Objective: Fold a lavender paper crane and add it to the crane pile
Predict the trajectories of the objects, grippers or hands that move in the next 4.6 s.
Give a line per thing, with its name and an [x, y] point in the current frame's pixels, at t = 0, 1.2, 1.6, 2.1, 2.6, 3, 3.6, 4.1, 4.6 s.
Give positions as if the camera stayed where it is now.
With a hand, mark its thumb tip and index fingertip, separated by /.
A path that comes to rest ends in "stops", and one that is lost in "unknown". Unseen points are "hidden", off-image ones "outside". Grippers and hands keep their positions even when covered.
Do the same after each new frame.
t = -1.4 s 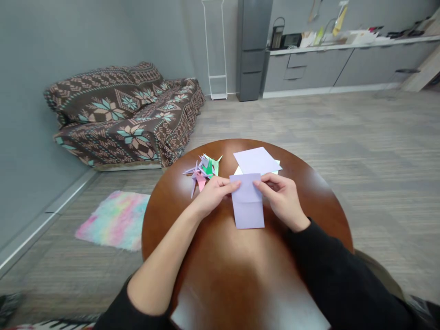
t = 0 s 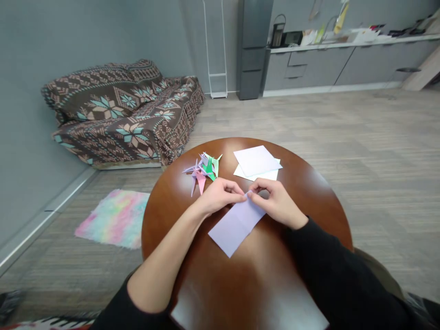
lavender origami paper: [238, 225] [260, 182] [250, 170] [245, 189] [243, 191] [244, 193] [245, 218] [244, 221] [246, 215]
left hand: [250, 202]/[245, 201] [228, 180]/[226, 185] [246, 177]/[247, 183] [241, 175]/[240, 182] [239, 174]/[237, 175] [239, 173]/[237, 176] [250, 196]/[245, 193] [234, 178]/[228, 184] [245, 191]/[240, 192]
right hand: [250, 194]/[250, 198] [286, 168]/[286, 173] [270, 171]/[275, 174] [251, 181]/[253, 187] [251, 181]/[252, 186] [252, 182]/[256, 188] [244, 197]/[248, 205] [241, 202]/[248, 209] [242, 197]/[245, 201]

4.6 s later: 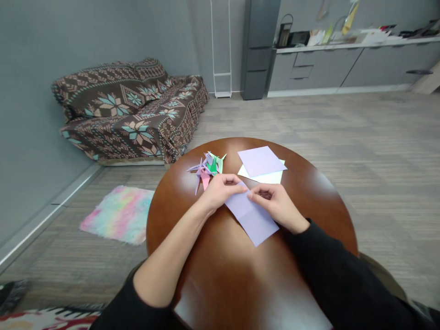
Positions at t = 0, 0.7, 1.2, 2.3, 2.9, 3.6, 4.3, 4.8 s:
lavender origami paper: [251, 214] [242, 202] [250, 215] [244, 178] [252, 188] [253, 192] [248, 174] [251, 185]
left hand: [250, 190]/[244, 191] [237, 180]/[231, 182] [237, 201]/[238, 203] [238, 174]/[237, 176] [258, 194]/[255, 173] [256, 190]/[259, 171] [240, 174]/[240, 174] [234, 177]/[240, 172]
right hand: [247, 196]/[250, 200] [256, 194]/[258, 199] [260, 203]/[258, 206] [257, 181]/[255, 189] [256, 183]/[259, 195] [255, 184]/[260, 194] [266, 177]/[268, 181] [274, 178]/[270, 174]

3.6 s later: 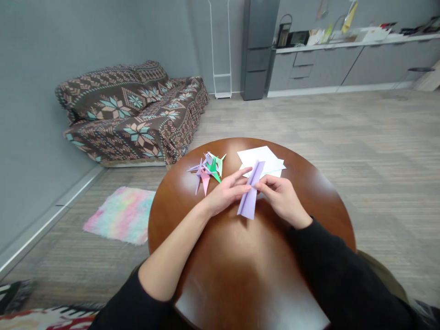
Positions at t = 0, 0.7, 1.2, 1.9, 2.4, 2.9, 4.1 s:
lavender origami paper: [251, 191] [247, 174] [249, 184] [250, 189] [251, 191] [251, 195] [255, 190]
left hand: [253, 189]/[257, 171] [238, 173]/[238, 174] [233, 176]/[238, 172] [246, 184]/[249, 185] [248, 186]/[252, 188] [249, 186]/[251, 188] [254, 183]/[258, 178]
right hand: [253, 183]/[258, 193] [264, 176]/[266, 180] [272, 177]/[268, 173] [258, 185]/[257, 187] [255, 188]/[255, 192] [256, 187]/[256, 192] [258, 183]/[257, 185]

